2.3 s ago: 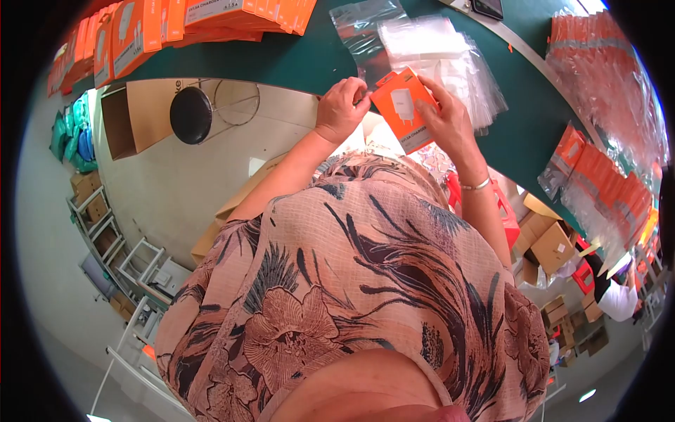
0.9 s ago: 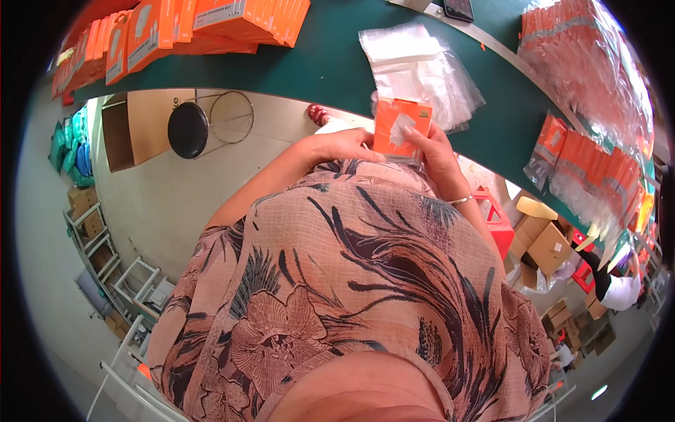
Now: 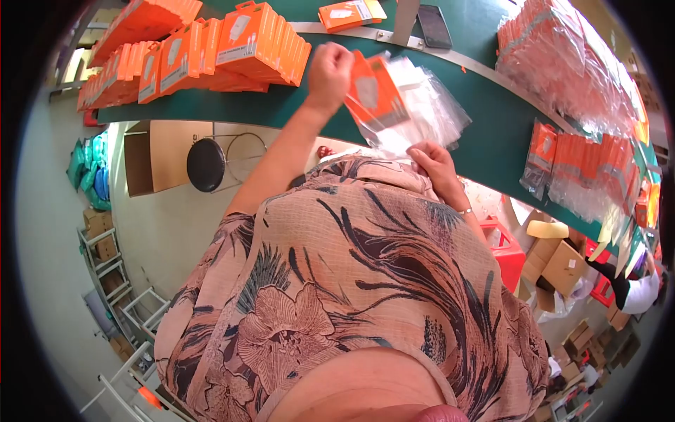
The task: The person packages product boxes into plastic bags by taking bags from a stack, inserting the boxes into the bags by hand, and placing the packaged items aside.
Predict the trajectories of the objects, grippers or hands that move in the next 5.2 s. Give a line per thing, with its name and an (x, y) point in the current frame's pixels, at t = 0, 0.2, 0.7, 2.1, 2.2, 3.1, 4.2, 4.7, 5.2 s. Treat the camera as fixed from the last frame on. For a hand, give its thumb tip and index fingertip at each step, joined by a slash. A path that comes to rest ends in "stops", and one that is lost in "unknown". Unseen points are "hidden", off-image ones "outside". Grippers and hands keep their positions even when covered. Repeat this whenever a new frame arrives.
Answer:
orange charger box: (374, 91) (366, 68) (489, 124) (543, 146) stops
orange charger box: (239, 35) (239, 35) (239, 35) (239, 35) (239, 35) (239, 35) (348, 125) (366, 144) (363, 129)
clear plastic bag: (378, 99) (370, 77) (487, 133) (539, 157) stops
clear plastic bag: hidden hidden hidden hidden (377, 106) (359, 104) (346, 87) (339, 93) (349, 96)
left hand: (357, 58)/(351, 61) (337, 33)/(334, 36) (451, 89)/(446, 84) (359, 115)/(356, 109) (361, 114)/(357, 110) (346, 107)/(343, 104) (351, 104)/(349, 103) (358, 113)/(357, 113) (334, 113)/(331, 112)
right hand: (411, 160)/(407, 150) (432, 160)/(435, 152) (480, 143)/(511, 125) (390, 108)/(405, 101) (411, 111)/(425, 99) (362, 119)/(369, 124) (363, 107)/(365, 93) (371, 134)/(379, 108) (373, 124)/(381, 109)

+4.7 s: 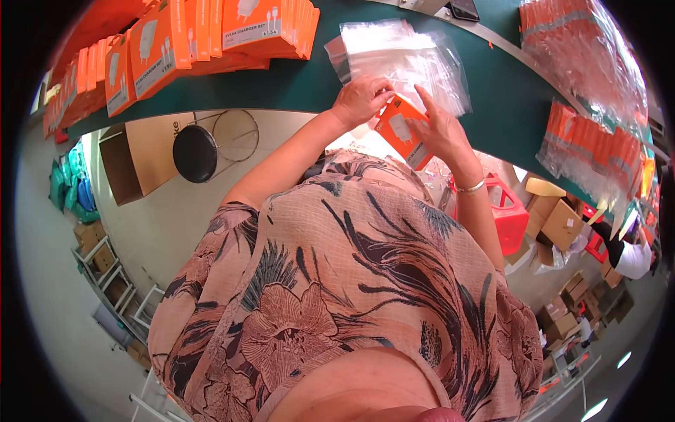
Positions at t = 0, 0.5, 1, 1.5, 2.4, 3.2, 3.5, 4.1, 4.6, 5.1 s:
orange charger box: (407, 132) (402, 114) (397, 112) (391, 121) (399, 126) (405, 138) (404, 138) (381, 64) (524, 104) (565, 129)
clear plastic bag: (366, 69) (376, 72) (374, 79) (373, 81) (398, 129) (402, 143) (401, 142) (383, 72) (517, 110) (561, 140)
left hand: (392, 94)/(389, 92) (360, 93)/(358, 91) (373, 105)/(366, 105) (377, 106)/(368, 101) (384, 138)/(382, 135) (386, 124)/(382, 113) (408, 110)/(407, 104) (360, 23)/(358, 25) (474, 66)/(468, 66) (409, 98)/(407, 91)
right hand: (412, 120)/(419, 90) (413, 108)/(419, 91) (411, 110)/(417, 105) (424, 114)/(424, 107) (415, 116)/(405, 114) (412, 133)/(407, 117) (407, 136)/(405, 114) (438, 150)/(441, 144) (512, 116)/(543, 106) (535, 111)/(544, 102)

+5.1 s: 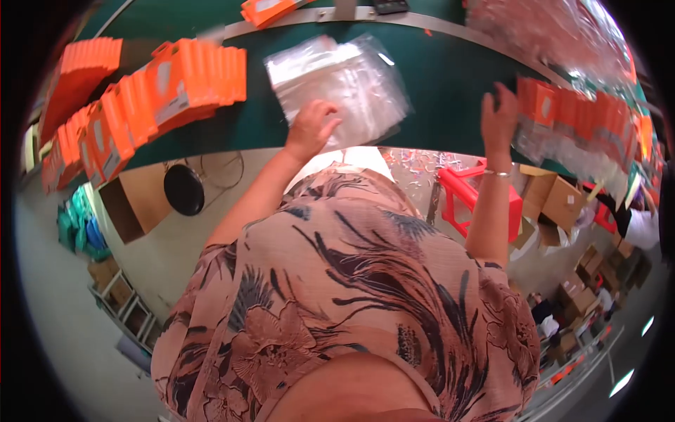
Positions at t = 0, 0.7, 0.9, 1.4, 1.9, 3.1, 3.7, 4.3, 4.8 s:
orange charger box: (169, 84) (169, 84) (169, 84) (169, 84) (169, 84) (330, 163) (335, 136) (335, 150) (351, 154)
clear plastic bag: (343, 97) (326, 104) (319, 105) (312, 104) (326, 104) (317, 92) (311, 81) (330, 116) (357, 155)
left hand: (336, 118)/(333, 111) (326, 102)/(319, 104) (317, 117)/(311, 114) (297, 114)/(297, 112) (289, 102)/(284, 97) (309, 118)/(311, 113) (292, 122)/(288, 120) (304, 144)/(302, 143) (322, 187)/(328, 175)
right hand: (487, 95)/(496, 81) (327, 114)/(331, 119) (321, 114)/(331, 122) (302, 128)/(314, 131) (176, 85)/(213, 48) (327, 151)/(331, 107) (333, 130)/(341, 106) (343, 144)/(351, 131) (346, 152)/(343, 142)

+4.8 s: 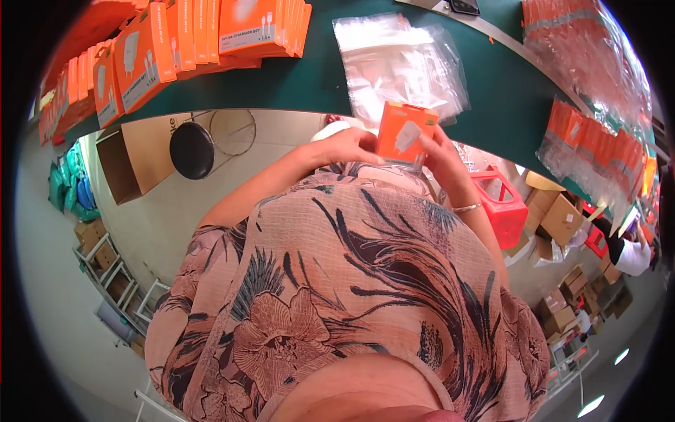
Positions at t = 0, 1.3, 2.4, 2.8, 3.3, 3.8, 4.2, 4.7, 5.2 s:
orange charger box: (405, 135) (374, 76) (568, 126) stops
orange charger box: (248, 19) (248, 19) (248, 19) (248, 19) (248, 19) (248, 19) (285, 21) (409, 145) (399, 141)
clear plastic bag: (404, 138) (375, 84) (563, 138) stops
clear plastic bag: hidden hidden (415, 79) (400, 82) (384, 84) (382, 92) (378, 89) (386, 74) (362, 68)
left hand: (381, 163)/(383, 152) (360, 31)/(359, 37) (402, 92)/(403, 87) (401, 82)/(393, 81) (379, 100)/(375, 96) (359, 85)/(354, 81) (368, 91)/(367, 83) (385, 85)/(384, 82) (391, 91)/(388, 89)
right hand: (423, 132)/(413, 122) (419, 170)/(418, 158) (520, 112)/(521, 102) (409, 115)/(406, 111) (383, 97)/(391, 107) (260, 17)/(291, 1) (302, 3)/(303, 6) (420, 135)/(423, 109) (404, 130)/(408, 90)

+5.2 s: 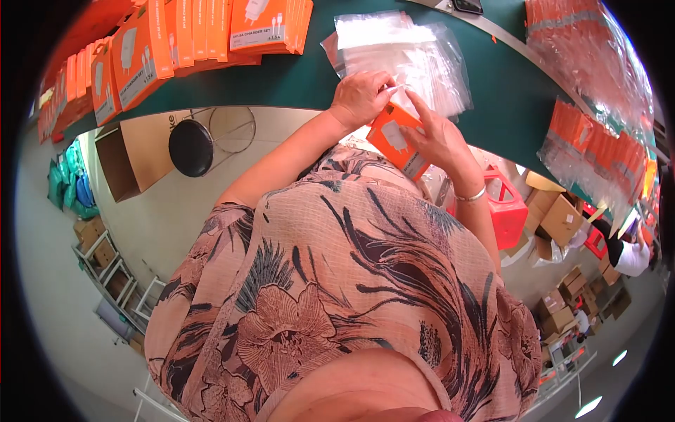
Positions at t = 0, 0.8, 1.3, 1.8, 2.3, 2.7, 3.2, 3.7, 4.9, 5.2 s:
orange charger box: (401, 140) (404, 114) (393, 118) (395, 127) (402, 131) (394, 133) (393, 124) (395, 73) (569, 127) (569, 127)
clear plastic bag: (364, 65) (376, 66) (350, 73) (394, 122) (401, 134) (393, 137) (391, 129) (396, 82) (564, 139) (564, 139)
left hand: (393, 89)/(390, 87) (358, 84)/(355, 81) (377, 101)/(370, 96) (385, 114)/(382, 108) (390, 145)/(390, 133) (383, 97)/(383, 87) (393, 80)/(388, 80) (386, 29)/(378, 31) (401, 94)/(397, 89) (406, 83)/(399, 83)
right hand: (406, 128)/(410, 89) (415, 107)/(421, 90) (415, 111)/(421, 104) (406, 136)/(398, 132) (407, 133)/(401, 120) (399, 136)/(397, 115) (394, 147)/(392, 129) (443, 124)/(471, 99) (454, 120)/(456, 107) (407, 116)/(404, 108)

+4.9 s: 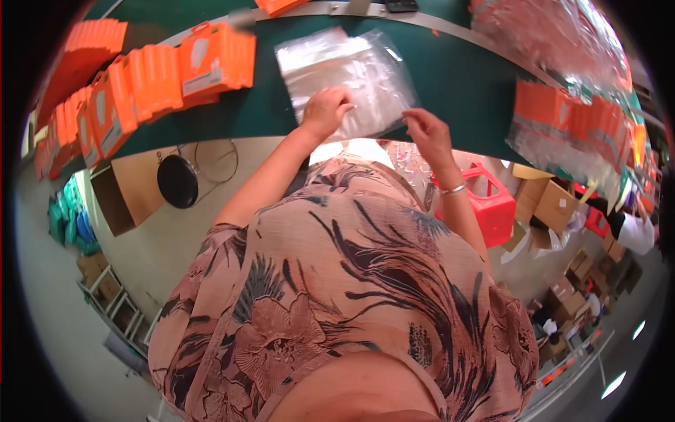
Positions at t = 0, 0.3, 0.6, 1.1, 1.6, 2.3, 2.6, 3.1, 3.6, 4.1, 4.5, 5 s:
orange charger box: (201, 61) (201, 61) (201, 61) (201, 61) (201, 61) (247, 47) (337, 137) (343, 141) (338, 123) (335, 141) (340, 135) (357, 131)
clear plastic bag: (353, 93) (343, 95) (335, 100) (334, 98) (331, 99) (327, 107) (324, 86) (294, 88) (310, 90) (332, 109) (342, 134) (359, 130)
left hand: (350, 107)/(346, 103) (350, 96)/(345, 97) (326, 90)/(328, 93) (330, 111)/(327, 109) (296, 93)/(292, 92) (313, 104)/(310, 104) (319, 102)/(317, 101) (322, 114)/(323, 109) (313, 127)/(308, 125) (320, 133)/(316, 127) (328, 138)/(326, 127) (344, 149)/(345, 131)
right hand: (405, 123)/(406, 110) (353, 127)/(352, 121) (340, 111)/(336, 112) (333, 117)/(335, 121) (333, 117)/(339, 118) (254, 38)/(262, 37) (350, 116)/(350, 86) (350, 131)/(349, 102) (350, 117)/(358, 98) (359, 127)/(364, 124) (350, 145)/(348, 136) (357, 137)/(353, 126)

